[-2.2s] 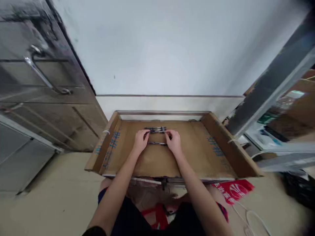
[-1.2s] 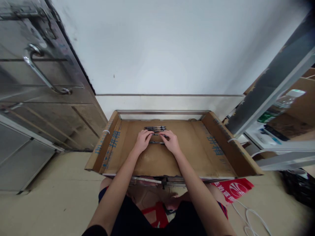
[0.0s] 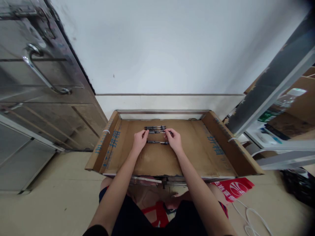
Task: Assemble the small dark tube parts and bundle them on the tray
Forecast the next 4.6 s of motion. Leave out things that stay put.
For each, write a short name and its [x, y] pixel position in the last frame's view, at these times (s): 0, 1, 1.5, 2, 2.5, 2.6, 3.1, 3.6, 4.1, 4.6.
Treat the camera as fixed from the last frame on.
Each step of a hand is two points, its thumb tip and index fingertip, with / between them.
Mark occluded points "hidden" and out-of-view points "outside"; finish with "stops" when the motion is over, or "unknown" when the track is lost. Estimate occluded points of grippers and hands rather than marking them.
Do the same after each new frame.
left hand: [148, 131]/[149, 135] [152, 133]/[150, 128] stops
right hand: [166, 130]/[165, 132] [167, 130]/[165, 131] [166, 130]/[165, 131] [167, 130]/[165, 131] [167, 130]/[165, 130] [167, 130]/[165, 130] [167, 130]/[168, 126] [175, 127]/[166, 127] [173, 128]/[167, 128] [172, 128]/[167, 128]

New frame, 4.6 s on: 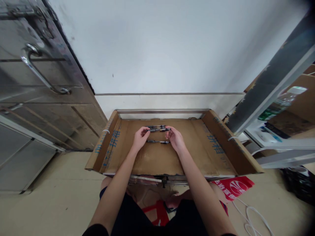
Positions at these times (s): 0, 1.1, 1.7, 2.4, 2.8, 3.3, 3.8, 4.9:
black and clear pen: [159, 130] [157, 138] [157, 141] [156, 142] [156, 142] [156, 142] [156, 142] hidden
left hand: [150, 131]/[150, 130] [156, 140]/[156, 137] [157, 143]/[156, 142] [146, 132]/[147, 131] [146, 134]/[147, 132] [147, 132]/[148, 131] [148, 131]/[149, 130] [151, 134]/[152, 131]
right hand: [172, 128]/[166, 128] [160, 136]/[158, 138] [158, 138]/[158, 143] [169, 133]/[167, 130] [168, 133]/[166, 131] [163, 134]/[163, 134] stops

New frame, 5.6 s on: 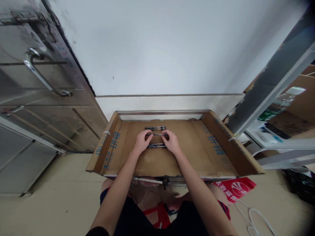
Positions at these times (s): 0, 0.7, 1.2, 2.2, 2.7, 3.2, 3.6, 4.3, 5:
clear pen barrel: [159, 134] [160, 134] [160, 135] [166, 133] [165, 133] [165, 133] [166, 132] [167, 133] [168, 129]
left hand: [152, 135]/[153, 133] [152, 135]/[153, 134] [153, 136]/[154, 136] [149, 135]/[151, 134] [151, 136]/[153, 134] [150, 135]/[152, 133] [146, 134]/[147, 132] [149, 135]/[150, 134] [145, 131]/[147, 131]
right hand: [163, 136]/[162, 135] [163, 136]/[159, 134] [163, 136]/[159, 135] [169, 135]/[167, 133] [164, 134]/[161, 131] [163, 135]/[160, 135] [165, 135]/[163, 135] [170, 136]/[168, 133] [170, 132]/[168, 130]

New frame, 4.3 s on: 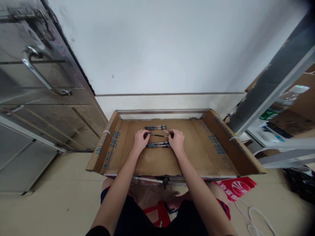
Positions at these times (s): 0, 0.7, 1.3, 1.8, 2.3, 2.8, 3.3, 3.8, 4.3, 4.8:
left hand: [149, 135]/[150, 133] [145, 130]/[148, 130] [146, 131]/[145, 125] [145, 129]/[147, 126] [150, 133]/[148, 129] stops

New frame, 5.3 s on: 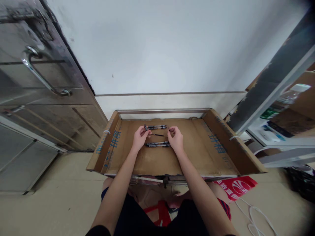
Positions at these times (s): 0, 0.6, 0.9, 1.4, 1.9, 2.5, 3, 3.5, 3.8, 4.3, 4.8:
right hand: [169, 131]/[170, 130] [167, 131]/[169, 129] [168, 131]/[167, 129] [169, 132]/[165, 129] [168, 131]/[166, 128] [169, 131]/[166, 129] [169, 133]/[168, 130] [169, 133]/[168, 132] [166, 133]/[165, 133] [165, 134]/[164, 135] [166, 131]/[164, 132]

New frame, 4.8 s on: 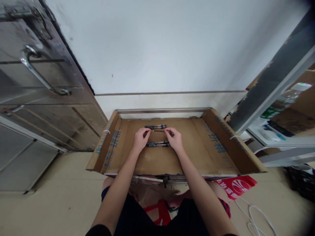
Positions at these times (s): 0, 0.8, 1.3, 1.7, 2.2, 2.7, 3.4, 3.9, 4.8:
right hand: [166, 131]/[164, 131] [171, 128]/[170, 128] [170, 128]/[169, 128] [171, 127]/[169, 129] [170, 128]/[167, 129] [169, 128]/[167, 129] [168, 129]/[164, 131] [168, 129]/[164, 131] [171, 127]/[167, 132]

